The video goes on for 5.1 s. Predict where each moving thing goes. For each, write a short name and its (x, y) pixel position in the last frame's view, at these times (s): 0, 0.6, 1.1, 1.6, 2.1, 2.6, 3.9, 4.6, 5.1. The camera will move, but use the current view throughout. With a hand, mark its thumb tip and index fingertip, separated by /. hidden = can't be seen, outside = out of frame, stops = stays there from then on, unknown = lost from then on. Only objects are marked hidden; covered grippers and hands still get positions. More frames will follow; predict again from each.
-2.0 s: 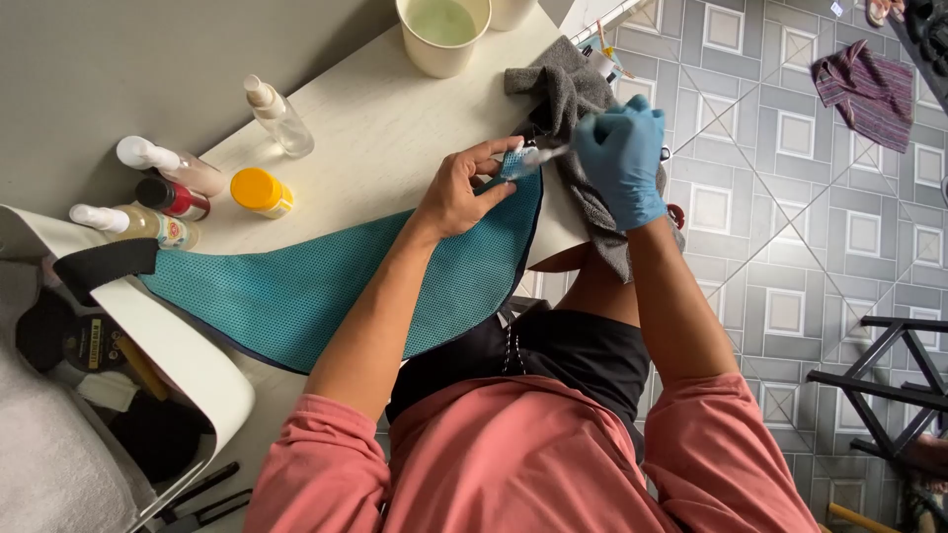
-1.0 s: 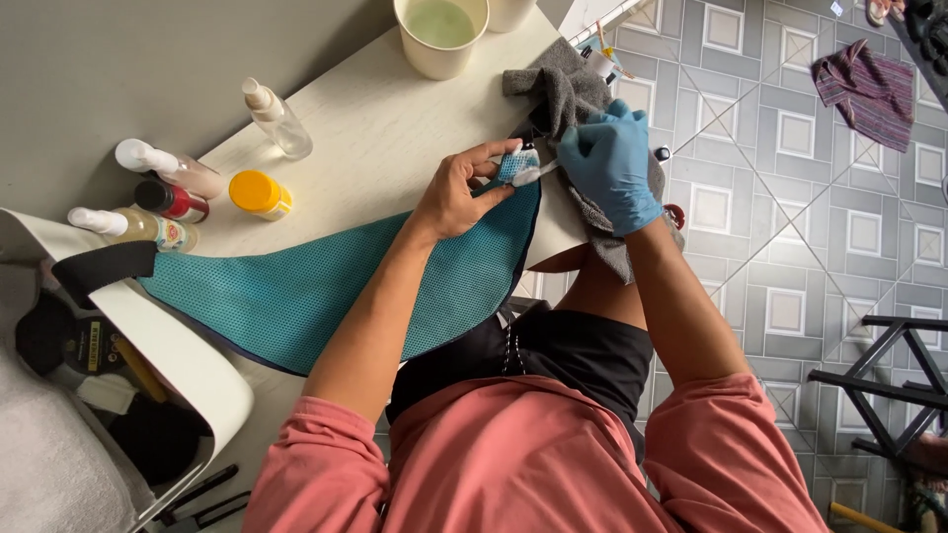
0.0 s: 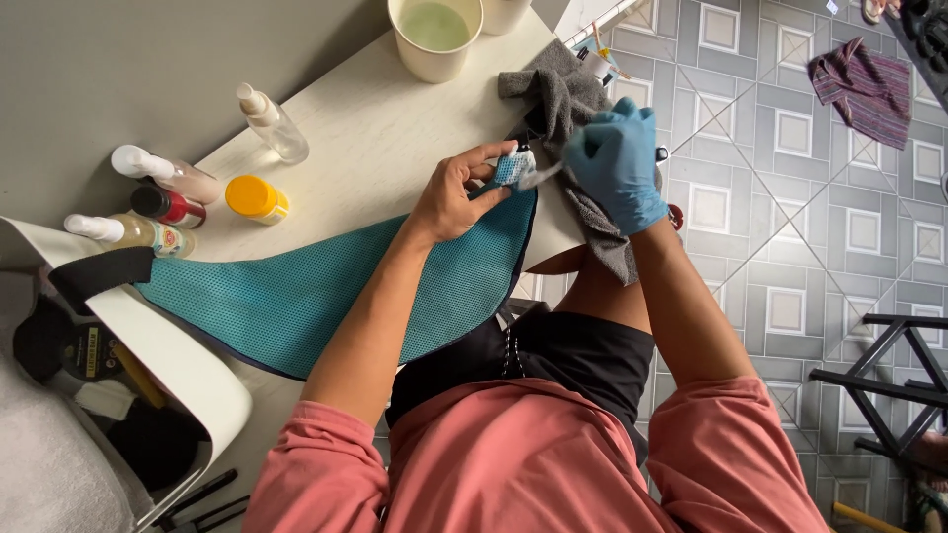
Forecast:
clear white toothbrush: (552, 170) (533, 171) (534, 162) (547, 144) (556, 144) (551, 163) (536, 169) (533, 158) (529, 156)
right hand: (583, 132)/(578, 162) (559, 135)/(571, 166) (562, 127)/(568, 163) (580, 115)/(581, 150) (587, 120)/(590, 149) (582, 128)/(583, 160) (566, 132)/(569, 167) (563, 119)/(570, 156) (559, 119)/(569, 153)

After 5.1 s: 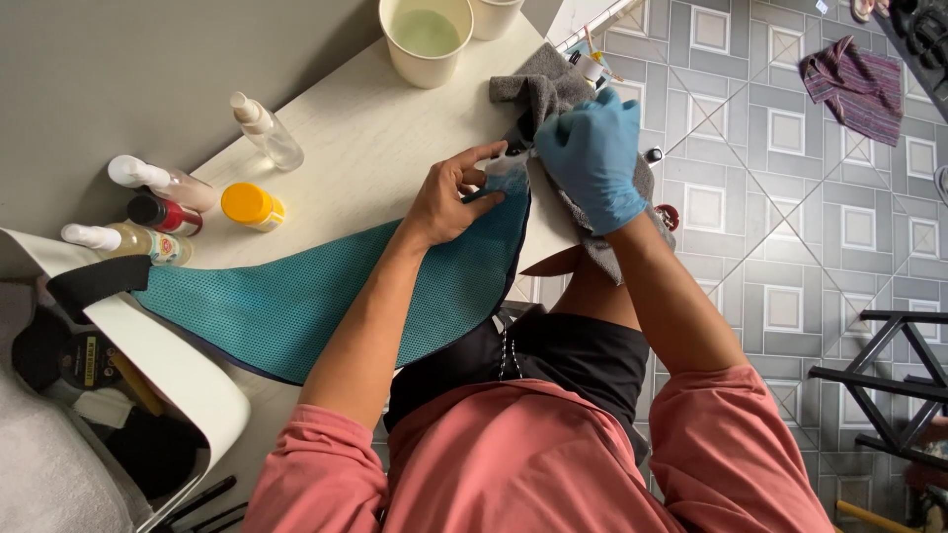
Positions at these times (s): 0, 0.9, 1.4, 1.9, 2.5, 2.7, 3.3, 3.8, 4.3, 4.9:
clear white toothbrush: (521, 158) (517, 177) (530, 188) (534, 188) (532, 198) (543, 169) (520, 175) (512, 178) (530, 170) (547, 175)
right hand: (551, 121)/(561, 155) (541, 145)/(554, 171) (548, 155)/(563, 178) (556, 158)/(564, 178) (550, 167)/(560, 184) (572, 139)/(577, 166) (547, 137)/(558, 170) (539, 141)/(556, 171) (557, 140)/(565, 165) (575, 142)/(584, 167)

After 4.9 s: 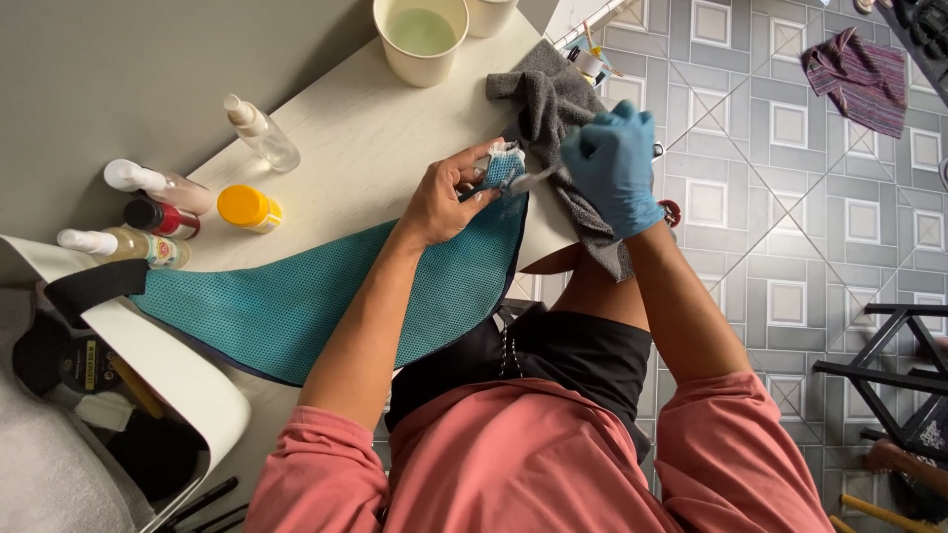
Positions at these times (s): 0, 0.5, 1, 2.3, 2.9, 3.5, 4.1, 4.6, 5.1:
clear white toothbrush: (545, 173) (534, 190) (525, 175) outside hidden hidden hidden hidden hidden
dark gray towel: (560, 126) (560, 126) (560, 126) (560, 126) (556, 137) (566, 165) (571, 158) (572, 162) (561, 166)
left hand: (500, 194)/(505, 140) (500, 196)/(500, 139) (503, 194)/(500, 140) (496, 193)/(501, 142) (497, 192)/(496, 129) (466, 202)/(486, 115) (477, 194)/(489, 120) (468, 171)/(472, 108) (471, 166)/(481, 108)
right hand: (573, 140)/(582, 165) (565, 142)/(574, 168) (560, 127)/(563, 153) (554, 35)/outside (527, 226)/(529, 208) (484, 180)/(489, 155) (549, 182)/(548, 148) (491, 141)/(492, 164) (487, 153)/(488, 171)

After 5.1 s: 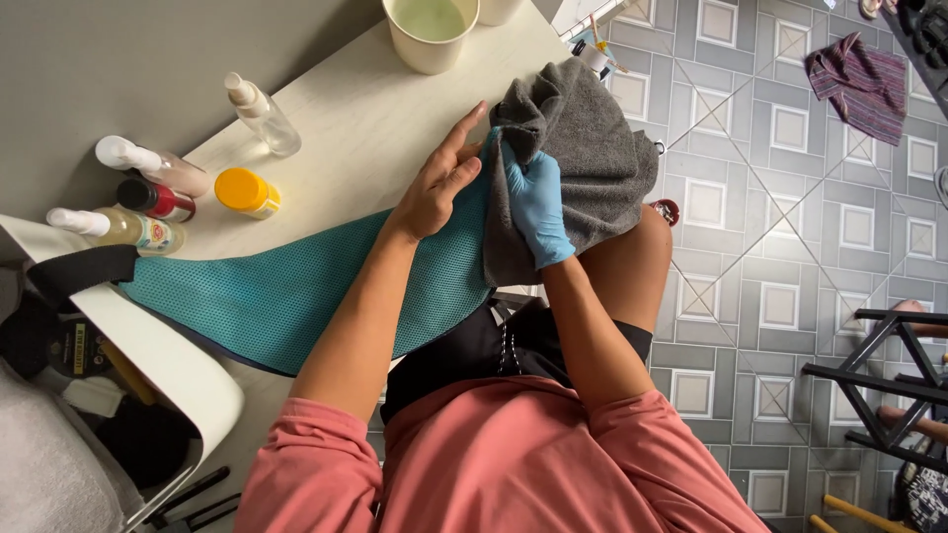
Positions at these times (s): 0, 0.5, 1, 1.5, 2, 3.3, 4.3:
dark gray towel: (576, 160) (577, 157) (574, 155) (577, 150) (580, 155) (571, 166) (557, 157)
left hand: (478, 158)/(490, 98) (480, 160)/(487, 104) (483, 163)/(490, 104) (478, 160)/(492, 110) (470, 156)/(494, 127) (473, 155)/(487, 121) (480, 155)/(488, 113)
right hand: (493, 145)/(493, 164) (486, 131)/(496, 134) (473, 142)/(486, 131) (498, 183)/(501, 155) (528, 138)/(518, 180) (500, 136)/(514, 142) (495, 128)/(500, 123)

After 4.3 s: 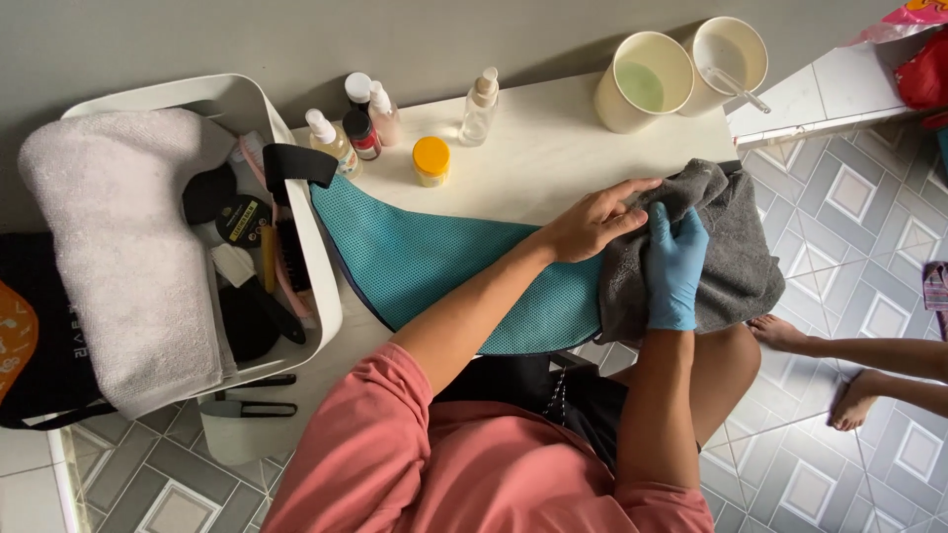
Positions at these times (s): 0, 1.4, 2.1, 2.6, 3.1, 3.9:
left hand: (641, 217)/(661, 185) (635, 210)/(658, 193) (636, 205)/(665, 186) (621, 202)/(639, 225) (634, 193)/(666, 201) (644, 204)/(669, 205)
right hand: (654, 200)/(657, 198) (677, 224)/(669, 232) (727, 216)/(729, 217) (659, 194)/(657, 207) (695, 217)/(706, 213) (689, 219)/(672, 228)

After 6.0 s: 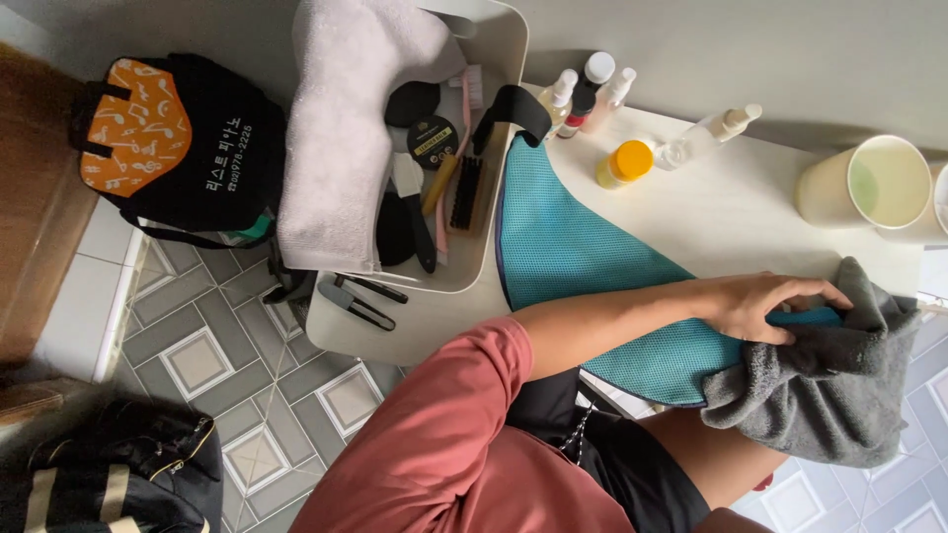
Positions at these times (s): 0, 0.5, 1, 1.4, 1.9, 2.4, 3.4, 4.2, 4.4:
teal mesh bag with black strap: (607, 278) (593, 277) (589, 275) (580, 272) (596, 270) (585, 269) stops
left hand: (790, 343)/(847, 308) (783, 341)/(841, 306) (782, 339)/(841, 305) (785, 338)/(839, 307) (799, 340)/(850, 308) (784, 331)/(861, 288) (797, 320)/(857, 290) (806, 328)/(844, 305) (810, 331)/(840, 305)

